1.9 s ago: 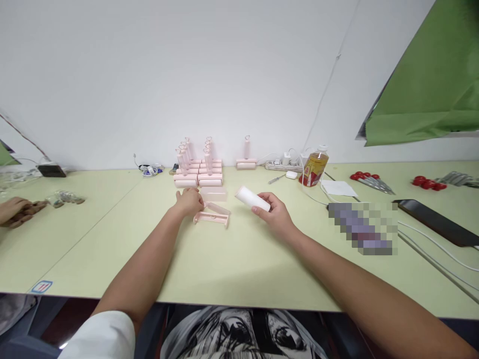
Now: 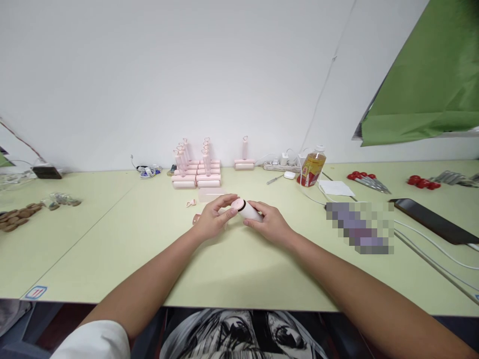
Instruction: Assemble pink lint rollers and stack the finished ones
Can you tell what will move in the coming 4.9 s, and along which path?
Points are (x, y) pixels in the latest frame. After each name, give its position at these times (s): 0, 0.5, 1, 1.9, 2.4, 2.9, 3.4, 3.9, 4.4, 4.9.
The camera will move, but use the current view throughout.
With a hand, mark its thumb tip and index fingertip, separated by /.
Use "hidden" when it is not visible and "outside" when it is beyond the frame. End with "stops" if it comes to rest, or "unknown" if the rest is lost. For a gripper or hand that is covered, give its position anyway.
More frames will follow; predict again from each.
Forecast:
pink roller frame: (197, 218) (197, 218) (197, 218) (197, 218) (197, 218) (197, 218) (197, 218) (197, 218) (197, 218) (220, 219)
left hand: (237, 209)/(238, 198) (238, 211)/(241, 201) (245, 222)/(236, 187) (238, 218)/(240, 201) (227, 210)/(227, 200) (180, 190)/(181, 185) (179, 201)/(178, 198) (178, 195)/(178, 194) (177, 186)/(177, 184) (210, 219)/(217, 217)
right hand: (245, 220)/(241, 205) (244, 220)/(241, 204) (244, 219)/(241, 204) (255, 211)/(252, 201) (255, 213)/(250, 202) (271, 193)/(275, 183) (281, 202)/(277, 196) stops

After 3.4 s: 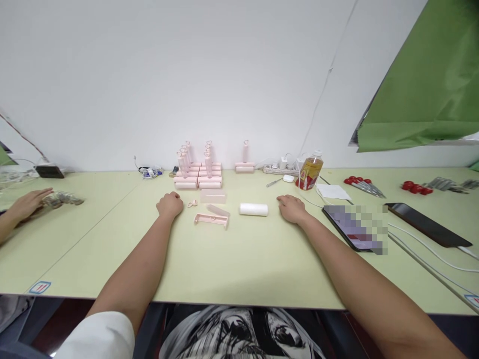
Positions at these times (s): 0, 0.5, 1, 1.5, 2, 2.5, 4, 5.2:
white adhesive roll: (254, 209) (254, 209) (254, 209) (254, 209) (254, 209) (254, 209) (251, 218) (249, 234)
pink roller frame: (212, 220) (212, 220) (212, 220) (219, 220) (221, 223) (208, 217) (236, 226) (240, 242)
left hand: (180, 202)/(179, 199) (179, 197)/(179, 195) (179, 188)/(179, 185) (211, 220)/(218, 218) (222, 226)/(217, 229) (222, 208)/(223, 202) (237, 206)/(237, 202) (242, 218)/(246, 215)
right hand: (280, 205)/(276, 199) (280, 204)/(277, 200) (280, 203)/(276, 198) (280, 203)/(275, 198) (281, 198)/(275, 195) (265, 219)/(262, 207) (254, 200)/(254, 207) (244, 233)/(237, 209)

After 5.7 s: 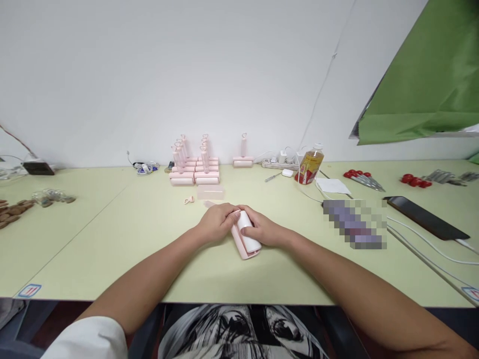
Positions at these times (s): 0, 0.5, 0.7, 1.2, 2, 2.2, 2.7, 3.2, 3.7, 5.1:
white adhesive roll: (249, 232) (247, 232) (246, 232) (246, 232) (246, 234) (246, 234) (246, 235) (247, 221) (253, 209) (258, 197)
pink roller frame: (239, 240) (239, 241) (238, 241) (238, 243) (240, 244) (240, 244) (237, 240) (238, 224) (247, 213) (250, 201)
translucent pink handle: (209, 203) (209, 203) (209, 203) (209, 203) (209, 203) (209, 203) (209, 203) (209, 203) (209, 203) (242, 239)
pink hanging loop plug: (189, 200) (189, 200) (189, 200) (189, 200) (189, 200) (189, 200) (189, 200) (189, 200) (191, 200) (225, 212)
left hand: (240, 213)/(240, 221) (239, 210)/(240, 217) (237, 211)/(238, 218) (237, 211)/(237, 218) (236, 210)/(236, 219) (237, 211)/(237, 219) (246, 223)/(243, 219) (221, 196)/(224, 195) (189, 197)/(186, 192) (229, 216)/(224, 218)
right hand: (243, 231)/(232, 210) (241, 233)/(233, 212) (241, 233)/(232, 213) (241, 234)/(232, 214) (241, 235)/(233, 217) (241, 236)/(233, 217) (242, 241)/(233, 201) (243, 223)/(248, 190) (257, 201)/(258, 189) (239, 225)/(235, 214)

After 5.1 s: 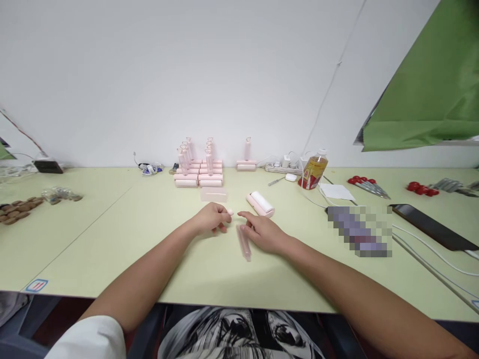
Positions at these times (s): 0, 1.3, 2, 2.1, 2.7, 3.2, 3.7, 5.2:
translucent pink handle: (244, 242) (239, 218) (237, 223) (236, 223) (250, 212) (248, 225) (246, 229) (249, 233)
pink hanging loop plug: (228, 214) (214, 196) (221, 216) (221, 215) (227, 214) (231, 220) (235, 226) (240, 230)
left hand: (232, 218)/(227, 220) (218, 196)/(214, 201) (220, 221)/(216, 224) (221, 220)/(217, 224) (231, 218)/(229, 222) (234, 224)/(226, 230) (236, 228)/(229, 234) (239, 232)/(231, 237)
right hand: (242, 228)/(238, 217) (259, 225)/(241, 217) (242, 225)/(238, 219) (242, 226)/(241, 224) (251, 214)/(255, 210) (247, 231)/(240, 222) (245, 233)/(241, 230) (247, 236)/(248, 237)

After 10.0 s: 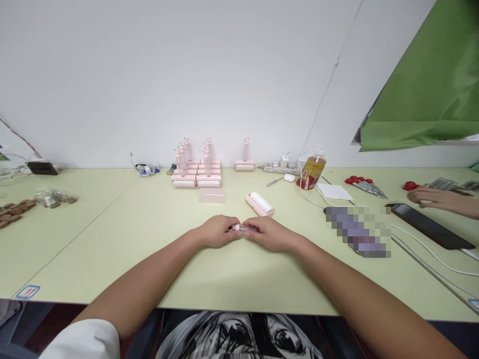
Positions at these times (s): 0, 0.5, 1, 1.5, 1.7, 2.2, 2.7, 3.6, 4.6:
white adhesive roll: (261, 201) (261, 201) (261, 201) (261, 201) (261, 201) (261, 201) (260, 201) (270, 188) (269, 190)
pink roller frame: (256, 206) (256, 206) (256, 206) (256, 206) (256, 206) (256, 206) (254, 205) (263, 194) (262, 196)
translucent pink handle: (249, 229) (249, 230) (246, 229) (246, 230) (245, 230) (245, 214) (247, 212) (240, 197) (243, 203)
pink hanging loop plug: (235, 227) (236, 228) (237, 226) (238, 228) (238, 227) (227, 211) (228, 210) (224, 204) (226, 208)
left hand: (243, 235)/(237, 234) (244, 235)/(237, 235) (244, 231)/(236, 235) (244, 234)/(237, 237) (245, 234)/(239, 237) (232, 217)/(233, 215) (232, 215)/(230, 210) (229, 206)/(226, 208) (230, 207)/(226, 215)
right hand: (244, 233)/(247, 237) (244, 233)/(247, 237) (246, 232)/(247, 236) (247, 234)/(246, 235) (247, 234)/(244, 231) (267, 199)/(264, 195) (262, 205)/(264, 195) (269, 197)/(269, 190) (268, 200)/(267, 187)

